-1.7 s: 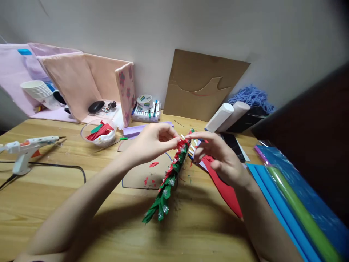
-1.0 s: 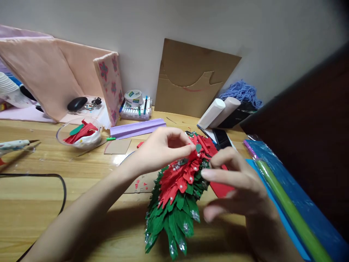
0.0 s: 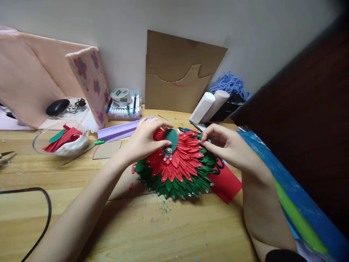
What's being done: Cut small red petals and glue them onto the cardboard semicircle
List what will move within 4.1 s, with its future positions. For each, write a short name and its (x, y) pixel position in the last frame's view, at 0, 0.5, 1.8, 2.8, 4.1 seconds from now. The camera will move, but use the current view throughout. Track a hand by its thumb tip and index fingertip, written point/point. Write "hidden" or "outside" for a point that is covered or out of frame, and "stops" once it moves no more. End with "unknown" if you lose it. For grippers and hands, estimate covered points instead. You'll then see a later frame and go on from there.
red and green paper peacock: (176, 162) (178, 161) (179, 159) (173, 91) (167, 95)
left hand: (170, 143)/(173, 129) (172, 146)/(173, 143) (178, 135)/(175, 137) (128, 126)/(125, 121) (127, 163)/(135, 159)
right hand: (201, 143)/(202, 141) (212, 142)/(209, 142) (225, 123)/(223, 120) (195, 85)/(195, 85) (181, 83)/(180, 72)

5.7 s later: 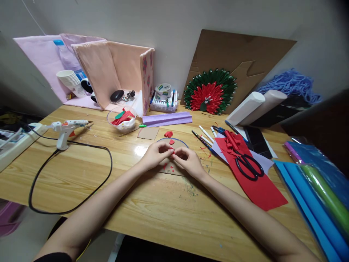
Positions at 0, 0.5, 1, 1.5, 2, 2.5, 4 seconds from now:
small red paper petal: (173, 151) (173, 152) (152, 154) (56, 159) (17, 166) (25, 159) (33, 155)
white hot glue gun: (67, 130) (67, 130) (67, 130) (67, 130) (73, 132) (63, 157) (69, 156)
left hand: (174, 151)/(174, 151) (173, 149)/(173, 151) (151, 146)/(152, 156) (53, 159)/(56, 159) (9, 166)/(15, 166) (16, 159)/(26, 158) (24, 156)/(32, 156)
right hand: (172, 156)/(173, 156) (175, 151)/(174, 154) (160, 157)/(155, 156) (77, 152)/(86, 143) (63, 140)/(71, 139) (63, 173)/(65, 173) (65, 173)/(73, 180)

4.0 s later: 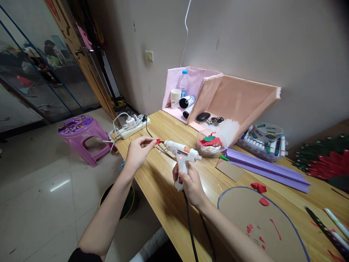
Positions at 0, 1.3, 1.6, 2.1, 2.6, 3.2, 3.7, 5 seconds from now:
small red paper petal: (158, 141) (204, 158) (245, 192) (256, 224) (255, 231) (253, 230) (252, 231) (255, 232)
white hot glue gun: (182, 156) (163, 127) stops
left hand: (159, 141)/(157, 141) (206, 158)/(202, 155) (246, 195)/(241, 189) (257, 223)/(251, 221) (258, 227)/(247, 221) (254, 227)/(246, 223) (252, 227)/(245, 225) (253, 229)/(248, 226)
right hand: (178, 169)/(176, 176) (188, 165)/(185, 164) (326, 247)/(317, 240) outside/(317, 261) (298, 253)/(289, 246) (300, 253)/(290, 247) (275, 259)/(256, 237) (266, 241)/(263, 240)

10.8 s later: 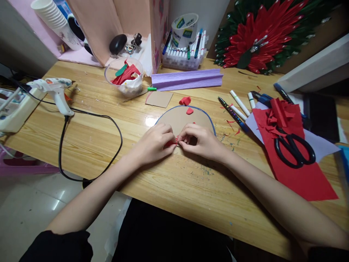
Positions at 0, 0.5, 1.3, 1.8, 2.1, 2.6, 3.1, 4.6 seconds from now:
left hand: (175, 143)/(173, 145) (176, 143)/(174, 146) (170, 144)/(166, 147) (170, 140)/(168, 147) (174, 144)/(169, 145) (171, 141)/(169, 148) (171, 142)/(167, 142) (168, 144)/(167, 144)
right hand: (183, 143)/(180, 143) (180, 145)/(178, 149) (180, 147)/(177, 149) (181, 148)/(176, 150) (180, 148)/(176, 150) (177, 143)/(176, 145) stops

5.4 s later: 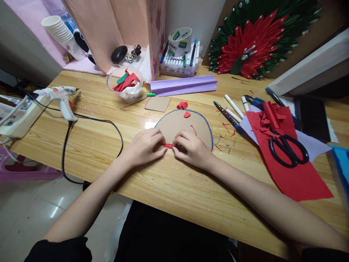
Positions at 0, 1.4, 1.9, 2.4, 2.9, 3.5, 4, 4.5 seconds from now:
left hand: (165, 147)/(164, 145) (170, 145)/(167, 147) (163, 142)/(163, 143) (165, 145)/(164, 146) (169, 147)/(167, 148) (167, 144)/(163, 148) (168, 143)/(163, 152) (168, 143)/(165, 147)

